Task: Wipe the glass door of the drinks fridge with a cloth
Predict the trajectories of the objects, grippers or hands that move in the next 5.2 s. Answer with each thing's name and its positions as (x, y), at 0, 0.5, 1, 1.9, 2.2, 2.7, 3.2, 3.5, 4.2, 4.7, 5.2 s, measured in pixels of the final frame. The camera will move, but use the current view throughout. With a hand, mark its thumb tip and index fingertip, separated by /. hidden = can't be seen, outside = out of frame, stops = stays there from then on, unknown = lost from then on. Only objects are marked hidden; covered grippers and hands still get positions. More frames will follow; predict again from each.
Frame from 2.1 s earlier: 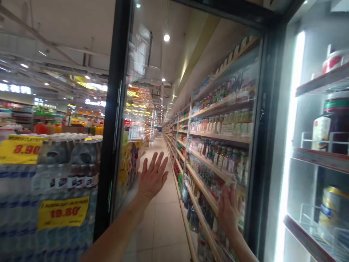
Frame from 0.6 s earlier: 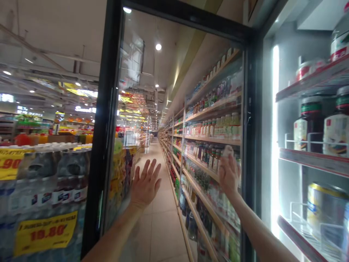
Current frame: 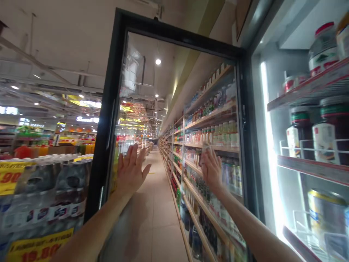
small white cloth: (207, 148) (196, 147) (191, 137) (175, 127) (158, 133) (171, 129) (205, 127) (200, 141) (203, 153) (202, 164) (208, 170)
left hand: (149, 162)/(145, 147) (149, 163)/(145, 148) (148, 163)/(145, 148) (143, 157)/(143, 144) (144, 141)/(134, 124) (143, 141)/(134, 126) (143, 142)/(134, 126) (144, 141)/(135, 126) (151, 153)/(145, 138) (159, 173)/(153, 153) (159, 187)/(156, 166)
right hand: (207, 163)/(204, 152) (202, 161)/(195, 152) (195, 148)/(187, 140) (178, 137)/(172, 129) (169, 145)/(161, 135) (175, 144)/(169, 134) (199, 144)/(198, 133) (202, 155)/(197, 145) (208, 167)/(203, 157) (199, 183)/(196, 171) (197, 192)/(198, 177)

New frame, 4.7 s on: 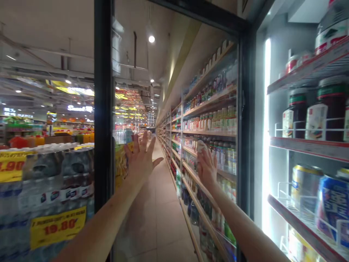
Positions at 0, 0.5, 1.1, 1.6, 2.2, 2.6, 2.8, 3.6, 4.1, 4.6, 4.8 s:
small white cloth: (201, 146) (207, 152) (200, 171) (211, 172) (189, 171) (221, 161) (227, 155) (212, 142) (227, 130) (230, 115) (207, 109)
left hand: (161, 155)/(155, 137) (162, 167)/(158, 149) (161, 166)/(157, 149) (163, 167)/(158, 150) (161, 166)/(157, 151) (161, 165)/(157, 151) (161, 165)/(157, 151) (164, 143)/(156, 127) (164, 143)/(156, 127) (158, 136)/(155, 124) (155, 123)/(148, 108)
right hand: (198, 163)/(195, 153) (196, 170)/(197, 158) (201, 187)/(196, 176) (203, 189)/(201, 178) (196, 183)/(189, 172) (217, 177)/(218, 166) (220, 167)/(223, 156) (215, 156)/(211, 146) (223, 139)/(223, 129) (222, 126)/(224, 116) (205, 122)/(203, 111)

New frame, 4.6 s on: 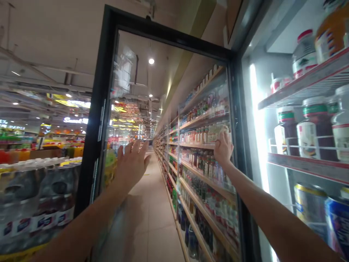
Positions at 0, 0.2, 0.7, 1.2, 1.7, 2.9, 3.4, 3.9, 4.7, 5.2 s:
small white cloth: (224, 131) (201, 125) (186, 120) (187, 117) (169, 125) (130, 108) (153, 169) (150, 202) (171, 151) (172, 124)
left hand: (149, 154)/(148, 140) (147, 140)/(141, 125) (142, 136)/(142, 124) (141, 135)/(141, 124) (178, 139)/(177, 127) (144, 129)/(142, 116) (145, 186)/(157, 174) (140, 217)/(154, 205) (169, 169)/(176, 159) (178, 145)/(180, 135)
right hand: (217, 142)/(218, 132) (199, 138)/(197, 127) (188, 134)/(183, 124) (187, 135)/(185, 122) (185, 136)/(188, 123) (190, 139)/(193, 128) (190, 139)/(192, 129) (190, 139)/(193, 129) (191, 139)/(193, 129) (193, 143)/(191, 131)

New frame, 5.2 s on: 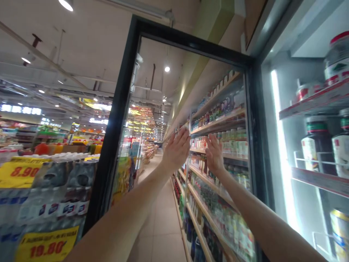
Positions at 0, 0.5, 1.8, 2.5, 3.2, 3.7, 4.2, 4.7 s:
small white cloth: (186, 130) (206, 150) (181, 120) (166, 133) (184, 144) (170, 123) (172, 125) (173, 134)
left hand: (190, 151)/(193, 140) (199, 158)/(205, 152) (183, 133)/(185, 123) (163, 144)/(166, 131) (178, 152)/(184, 141) (177, 140)/(179, 129) (175, 136)/(173, 123) (172, 146)/(174, 134)

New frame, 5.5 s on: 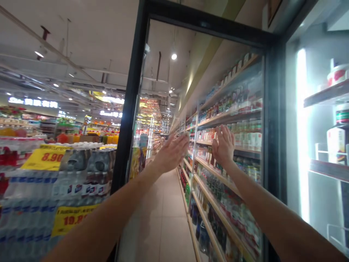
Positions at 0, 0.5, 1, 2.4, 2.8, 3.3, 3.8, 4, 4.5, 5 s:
small white cloth: (185, 135) (172, 117) (174, 114) (213, 110) (196, 119) (198, 136) (197, 142) (230, 143) (247, 157) (221, 159)
left hand: (184, 151)/(190, 140) (185, 136)/(184, 123) (183, 132)/(181, 116) (185, 136)/(186, 121) (187, 138)/(187, 124) (188, 150)/(186, 134) (189, 157)/(187, 141) (189, 157)/(188, 141) (189, 157)/(188, 141) (187, 168)/(188, 153)
right hand: (214, 139)/(215, 128) (214, 139)/(215, 128) (215, 139)/(216, 127) (216, 126)/(213, 116) (199, 134)/(195, 125) (199, 150)/(195, 140) (201, 158)/(198, 147) (225, 158)/(223, 148) (241, 169)/(241, 158) (218, 176)/(216, 164)

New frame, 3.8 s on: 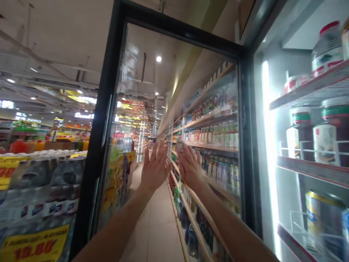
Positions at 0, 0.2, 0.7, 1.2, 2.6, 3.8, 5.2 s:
small white cloth: (179, 146) (211, 146) (227, 157) (203, 161) (191, 190) (228, 189) (232, 177)
left hand: (171, 162)/(169, 145) (171, 162)/(169, 145) (171, 161)/(169, 145) (169, 173)/(169, 158) (168, 173)/(167, 159) (165, 192)/(167, 177) (164, 198)/(166, 184)
right hand: (184, 161)/(180, 151) (207, 160)/(205, 150) (222, 170)/(222, 159) (201, 179)/(199, 167) (195, 209)/(187, 198) (219, 204)/(219, 189) (221, 191)/(224, 178)

